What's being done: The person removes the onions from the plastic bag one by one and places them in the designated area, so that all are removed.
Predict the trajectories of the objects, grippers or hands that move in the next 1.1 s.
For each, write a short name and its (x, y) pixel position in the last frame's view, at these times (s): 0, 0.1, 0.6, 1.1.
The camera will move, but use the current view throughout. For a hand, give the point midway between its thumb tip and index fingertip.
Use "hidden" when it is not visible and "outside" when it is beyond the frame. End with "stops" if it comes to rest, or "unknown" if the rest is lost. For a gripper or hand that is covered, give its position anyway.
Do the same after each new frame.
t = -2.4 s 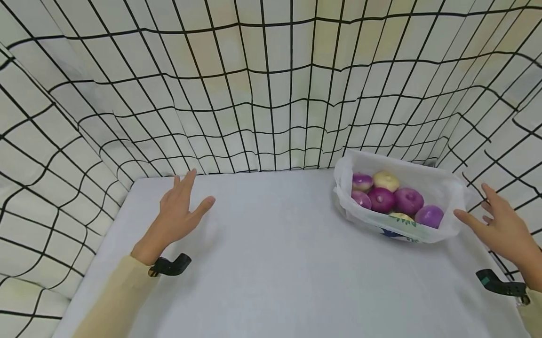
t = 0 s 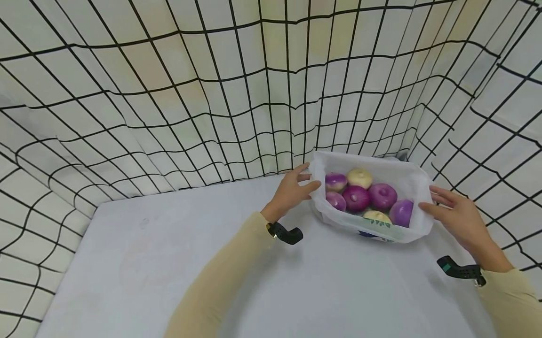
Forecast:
left hand: (303, 173) (306, 172) (302, 176) (297, 182)

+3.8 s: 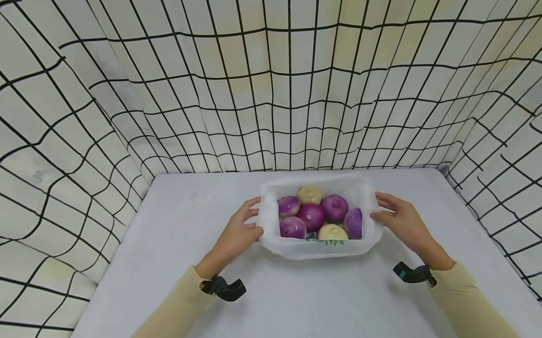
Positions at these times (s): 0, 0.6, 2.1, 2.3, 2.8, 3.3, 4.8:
white plastic bag: (320, 217) (306, 223) (277, 231) (281, 230) stops
left hand: (253, 212) (236, 218) (205, 218) (200, 214) (204, 203) (218, 197) (225, 206)
right hand: (361, 202) (347, 208) (327, 216) (334, 209) (338, 195) (313, 202) (309, 227)

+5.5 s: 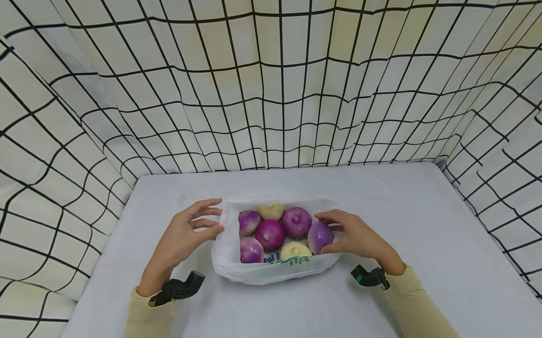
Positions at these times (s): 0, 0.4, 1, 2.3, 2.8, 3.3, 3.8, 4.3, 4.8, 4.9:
purple onion: (320, 238) (321, 237) (320, 232) (336, 214) (347, 205) (358, 196) (363, 195) (367, 197) (367, 201) (367, 204)
right hand: (306, 234) (309, 235) (311, 229) (329, 212) (339, 203) (351, 193) (356, 193) (357, 194) (357, 198) (357, 199)

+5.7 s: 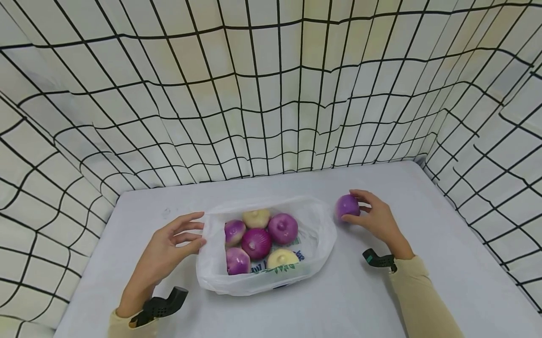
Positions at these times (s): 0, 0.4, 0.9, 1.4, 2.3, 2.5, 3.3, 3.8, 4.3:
purple onion: (347, 208) (342, 208) (345, 212) (341, 213) stops
right hand: (335, 204) (331, 203) (332, 207) (329, 209) (334, 205) (333, 204) (311, 216) (289, 234) (276, 246)

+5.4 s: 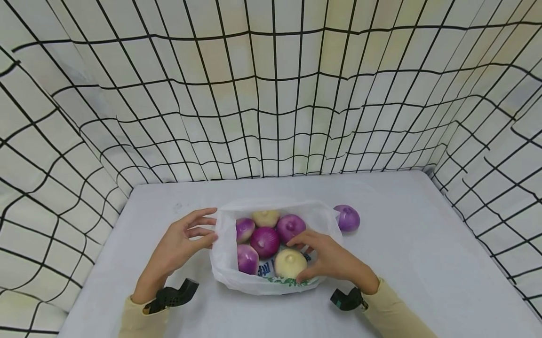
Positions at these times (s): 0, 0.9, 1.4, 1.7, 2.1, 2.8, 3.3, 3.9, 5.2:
pale yellow onion: (290, 264) (290, 266) (290, 267) (291, 266) (291, 264) (299, 253) (308, 242) (320, 230) (353, 206)
right hand: (280, 262) (279, 265) (279, 268) (278, 268) (280, 265) (288, 255) (297, 244) (310, 232) (346, 208)

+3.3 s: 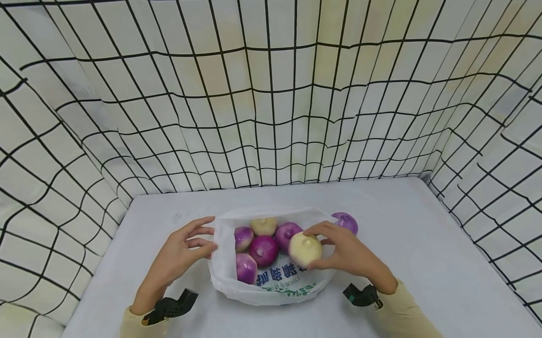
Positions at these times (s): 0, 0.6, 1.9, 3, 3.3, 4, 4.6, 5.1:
pale yellow onion: (306, 249) (317, 237) (350, 212) (368, 209) (368, 211) (371, 217) stops
right hand: (295, 251) (308, 239) (342, 214) (358, 209) (358, 211) (360, 215) stops

